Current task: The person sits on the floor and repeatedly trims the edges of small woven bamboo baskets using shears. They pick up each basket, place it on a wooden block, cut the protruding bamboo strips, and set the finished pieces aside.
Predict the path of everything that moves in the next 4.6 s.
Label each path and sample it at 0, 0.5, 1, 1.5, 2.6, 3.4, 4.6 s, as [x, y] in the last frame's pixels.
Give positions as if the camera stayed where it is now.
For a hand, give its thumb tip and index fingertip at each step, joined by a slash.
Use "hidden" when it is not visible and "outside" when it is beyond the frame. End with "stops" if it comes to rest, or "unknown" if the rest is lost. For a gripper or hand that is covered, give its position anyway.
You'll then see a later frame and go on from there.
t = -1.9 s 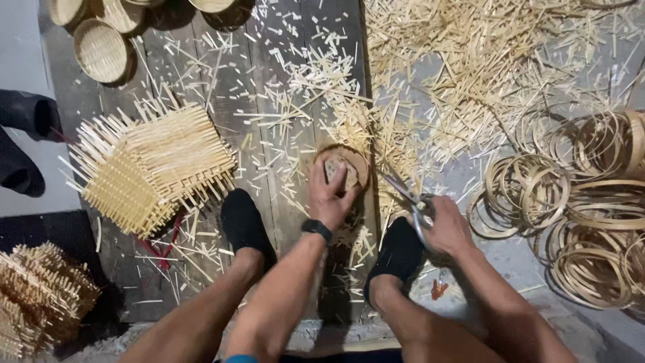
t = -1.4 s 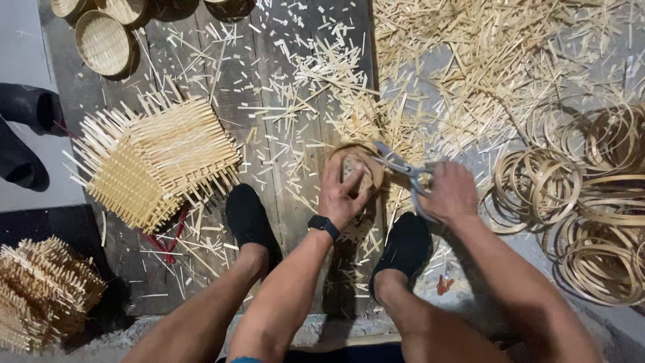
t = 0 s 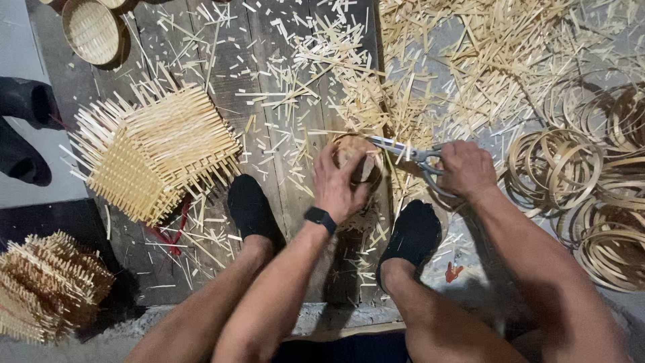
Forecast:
large metal shears: [413, 155] [413, 158] [410, 158] [411, 165] [402, 161] [429, 151] [460, 130]
round wooden mold with handle: [355, 161] [356, 161] [353, 164] [353, 163] [356, 171] [358, 178] [373, 176]
small woven bamboo basket: [355, 163] [355, 163] [352, 164] [352, 164] [353, 168] [357, 174] [379, 177]
left hand: [364, 186]/[363, 149] [371, 186]/[356, 150] [373, 182]/[354, 151] [369, 183]/[355, 153] [350, 187]/[365, 161] [357, 199]/[369, 168] [371, 147]/[371, 141]
right hand: [438, 172]/[447, 162] [431, 171]/[448, 159] [427, 171]/[441, 165] [417, 186]/[444, 178] [429, 169]/[432, 159] [417, 141]/[427, 152] [452, 161]/[454, 144]

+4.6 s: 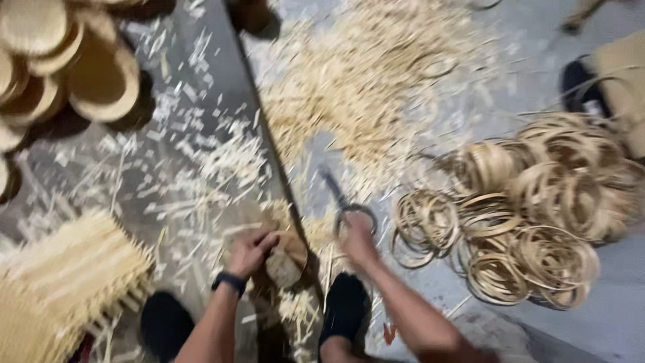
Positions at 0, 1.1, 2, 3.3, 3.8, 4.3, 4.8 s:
large metal shears: [343, 204] [332, 196] stops
round wooden mold with handle: [283, 262] [278, 247] [288, 249] [298, 247] [272, 249] [269, 249] hidden
small woven bamboo basket: [282, 261] [282, 255] [281, 256] [115, 42] stops
woven bamboo basket piece: [86, 267] [86, 267] [86, 267] [86, 267] [54, 269] [58, 264] [251, 255]
left hand: [274, 237]/[274, 231] [260, 255]/[266, 252] [269, 258]/[262, 244] [282, 238]/[286, 241] [113, 268]/[97, 250] [107, 281]/[100, 284] [259, 298]/[263, 287]
right hand: [344, 230]/[342, 216] [312, 248]/[311, 246] [293, 251]/[301, 243] [319, 256]/[304, 246] [295, 254]/[293, 258] [306, 257]/[303, 262] [303, 240]/[294, 242]

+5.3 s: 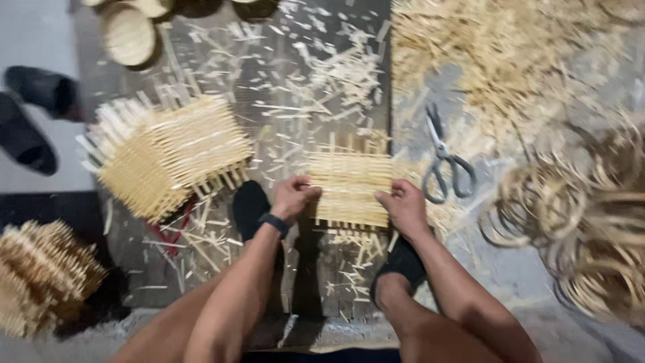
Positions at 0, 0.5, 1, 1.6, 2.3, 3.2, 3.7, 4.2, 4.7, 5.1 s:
woven bamboo basket piece: [350, 188] [342, 184] [342, 184] [342, 184] [342, 184] [342, 184] [342, 184] [342, 184] [342, 184] [365, 188]
thin bamboo rim ring: hidden [558, 203] [536, 204] [391, 292] [323, 238] [340, 188] [341, 187] [346, 190] [348, 193] [357, 193]
left hand: [319, 189]/[311, 181] [296, 176]/[280, 165] [385, 198]/[384, 176] [360, 229]/[376, 216] [298, 164]/[328, 185] [308, 167]/[306, 166] [310, 177]/[308, 172] [318, 183]/[313, 179] [320, 184]/[316, 179] [353, 169]/[355, 161]
right hand: [377, 194]/[383, 186] [542, 211]/[563, 213] [525, 241]/[529, 232] [379, 264]/[382, 254] [334, 203]/[340, 187] [373, 185]/[377, 180] [370, 182]/[375, 178] [374, 188]/[379, 183] [374, 188]/[383, 182] [351, 215]/[349, 225]

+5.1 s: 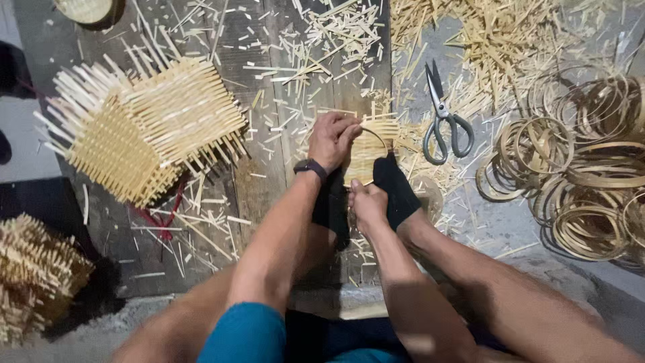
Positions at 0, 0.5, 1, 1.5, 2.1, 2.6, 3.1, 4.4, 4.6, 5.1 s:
large metal shears: [442, 116] [442, 116] [442, 116] [442, 116] [442, 116] [432, 121] [432, 165] [405, 138] [398, 139] [404, 140]
woven bamboo basket piece: [367, 149] [367, 152] [362, 154] [350, 153] [367, 155] [378, 149] [377, 133] [378, 132] [382, 133] [376, 134]
thin bamboo rim ring: [360, 155] [359, 156] [357, 160] [347, 162] [354, 151] [352, 149] stops
left hand: [357, 128]/[358, 120] [355, 127]/[355, 122] [351, 125]/[348, 129] [325, 130]/[328, 136] [341, 142]/[334, 126] [354, 173]/[355, 146] [357, 164]/[358, 133] [360, 162]/[348, 129] [360, 166]/[358, 131] [357, 170]/[359, 141]
right hand: [352, 180]/[351, 191] [353, 182]/[351, 193] [375, 136]/[379, 140] [350, 119]/[355, 127] [498, 112]/[500, 109] [422, 157]/[438, 144] [420, 188]/[432, 180] [416, 157]/[428, 145] stops

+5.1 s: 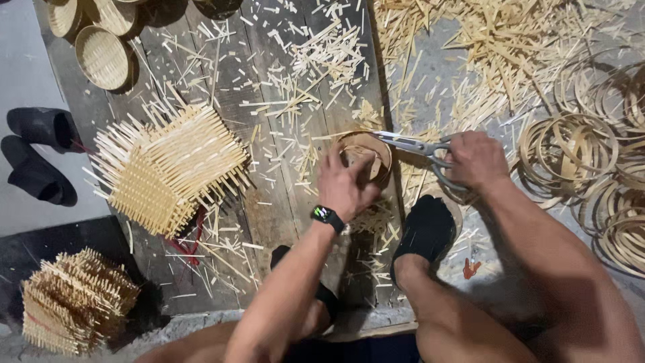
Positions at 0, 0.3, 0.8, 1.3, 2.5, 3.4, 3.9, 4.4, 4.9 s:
large metal shears: [423, 149] [416, 149] [427, 149] [429, 148] [464, 124] stops
round wooden mold with handle: [365, 159] [370, 160] [368, 160] [369, 163] [371, 172] [374, 177] [371, 176] [376, 180] [386, 185]
woven bamboo basket piece: [363, 160] [368, 161] [366, 160] [367, 163] [370, 171] [372, 179] [369, 178] [370, 173] [378, 174]
thin bamboo rim ring: [363, 160] [368, 161] [366, 160] [367, 163] [370, 171] [372, 179] [369, 178] [370, 173] [378, 174]
left hand: [370, 186]/[369, 156] [378, 186]/[381, 161] [370, 188]/[378, 160] [367, 184]/[366, 150] [352, 151]/[349, 148] [351, 184]/[357, 186] [355, 196]/[352, 182] [358, 187]/[351, 170] [375, 169]/[372, 155]
right hand: [441, 163]/[456, 153] [435, 163]/[451, 148] [451, 166]/[459, 153] [447, 164]/[456, 153] [453, 154]/[483, 132] [406, 181]/[402, 184] [398, 191]/[396, 193] [386, 195]/[396, 178] [382, 187]/[391, 181]

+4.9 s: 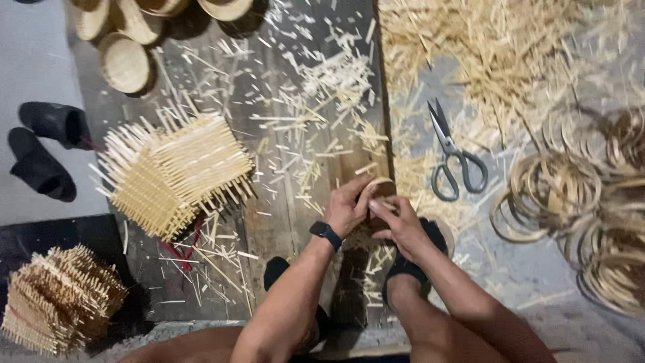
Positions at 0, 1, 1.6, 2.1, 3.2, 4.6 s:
round wooden mold with handle: [380, 202] [402, 215] [363, 189] [363, 192] hidden hidden
woven bamboo basket piece: [373, 192] outside hidden hidden hidden outside
square woven bamboo mat: [204, 158] [204, 158] [204, 158] [201, 152] [351, 188] [392, 333]
thin bamboo rim ring: [373, 192] outside hidden hidden hidden outside
left hand: [370, 186]/[368, 172] [292, 73]/[311, 82] [307, 180]/[299, 157] [215, 166]/[218, 173] [324, 192]/[316, 184] [362, 242]/[379, 243]
right hand: [376, 204]/[384, 199] [425, 213]/[404, 203] [386, 197]/[386, 191] [392, 204]/[389, 211] [379, 192]/[384, 186] [411, 255]/[413, 259]

